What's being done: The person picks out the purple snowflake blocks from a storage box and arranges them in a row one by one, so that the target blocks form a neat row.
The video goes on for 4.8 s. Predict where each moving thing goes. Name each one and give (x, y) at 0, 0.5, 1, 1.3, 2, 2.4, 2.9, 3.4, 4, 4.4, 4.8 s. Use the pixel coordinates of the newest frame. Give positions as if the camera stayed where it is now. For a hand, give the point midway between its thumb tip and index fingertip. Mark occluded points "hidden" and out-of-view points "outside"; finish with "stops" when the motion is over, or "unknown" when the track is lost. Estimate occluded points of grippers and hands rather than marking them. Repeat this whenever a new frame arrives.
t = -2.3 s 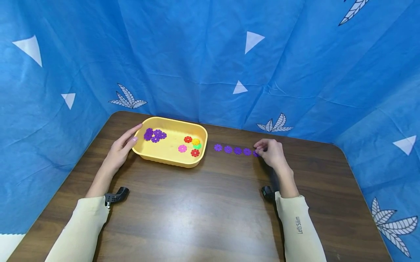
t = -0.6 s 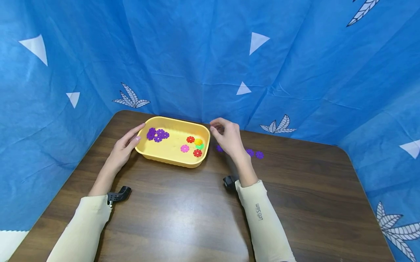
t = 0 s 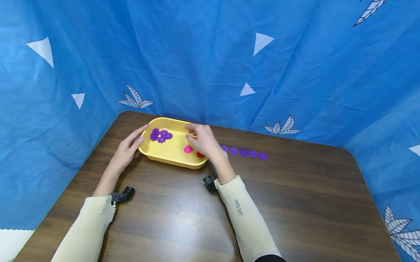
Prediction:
purple snowflake block: (169, 136) (169, 136) (175, 144) (175, 145) (177, 147) (175, 145) (191, 138) (218, 138) (246, 145) (265, 150) (274, 156)
right hand: (184, 132) (168, 143) (174, 145) (176, 149) (173, 149) (173, 145) (189, 137) (217, 135) (247, 142) (267, 146) (275, 152)

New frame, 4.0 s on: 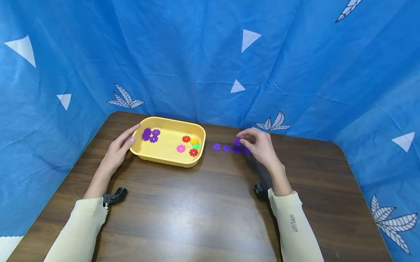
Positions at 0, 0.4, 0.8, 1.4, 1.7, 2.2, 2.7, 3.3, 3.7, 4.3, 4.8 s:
purple snowflake block: (238, 141) (257, 145) (265, 151) stops
right hand: (239, 139) (258, 142) (267, 147) (270, 146) (266, 144) (247, 136) (223, 128) (198, 126) (177, 131) (155, 144) (160, 148)

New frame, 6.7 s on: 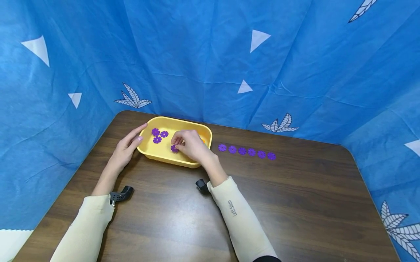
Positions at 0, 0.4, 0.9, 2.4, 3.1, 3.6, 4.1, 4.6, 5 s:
purple snowflake block: (175, 148) (186, 140) (216, 137) (281, 156) stops
right hand: (173, 146) (185, 137) (218, 134) (286, 154) (285, 151) (268, 139) (242, 131) (229, 130) (207, 126)

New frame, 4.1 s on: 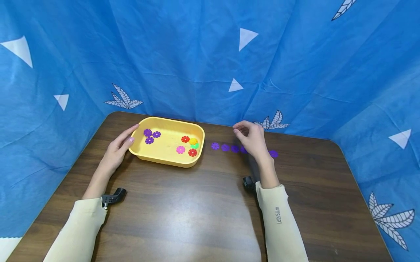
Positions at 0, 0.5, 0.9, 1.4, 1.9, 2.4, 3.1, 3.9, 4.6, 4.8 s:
purple snowflake block: (150, 140) (150, 140) (150, 140) (150, 140) (150, 140) (152, 142) (168, 146) (170, 146) (168, 146) (167, 144)
right hand: (234, 129) (221, 128) (199, 125) (172, 129) (151, 143) (152, 148) (168, 148) (167, 147) (164, 147) (163, 146)

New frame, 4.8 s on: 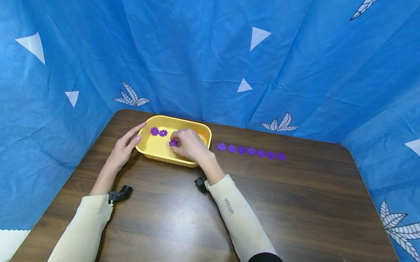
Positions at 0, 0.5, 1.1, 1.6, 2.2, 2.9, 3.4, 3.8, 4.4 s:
purple snowflake block: (173, 143) (187, 137) (222, 138) (255, 144) (280, 151) (290, 156) (291, 157) (292, 157) hidden
right hand: (170, 145) (184, 139) (220, 139) (254, 144) (280, 152) (291, 157) (292, 159) (292, 156) (276, 143)

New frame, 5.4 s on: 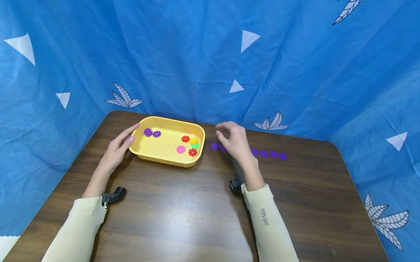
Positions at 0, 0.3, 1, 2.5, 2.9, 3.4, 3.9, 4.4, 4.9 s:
purple snowflake block: (148, 132) (148, 132) (148, 132) (150, 136) (151, 139) (153, 139) (156, 141) (172, 138) (197, 131)
right hand: (216, 130) (202, 129) (167, 134) (147, 137) (147, 140) (149, 140) (151, 140) (167, 135) (194, 127)

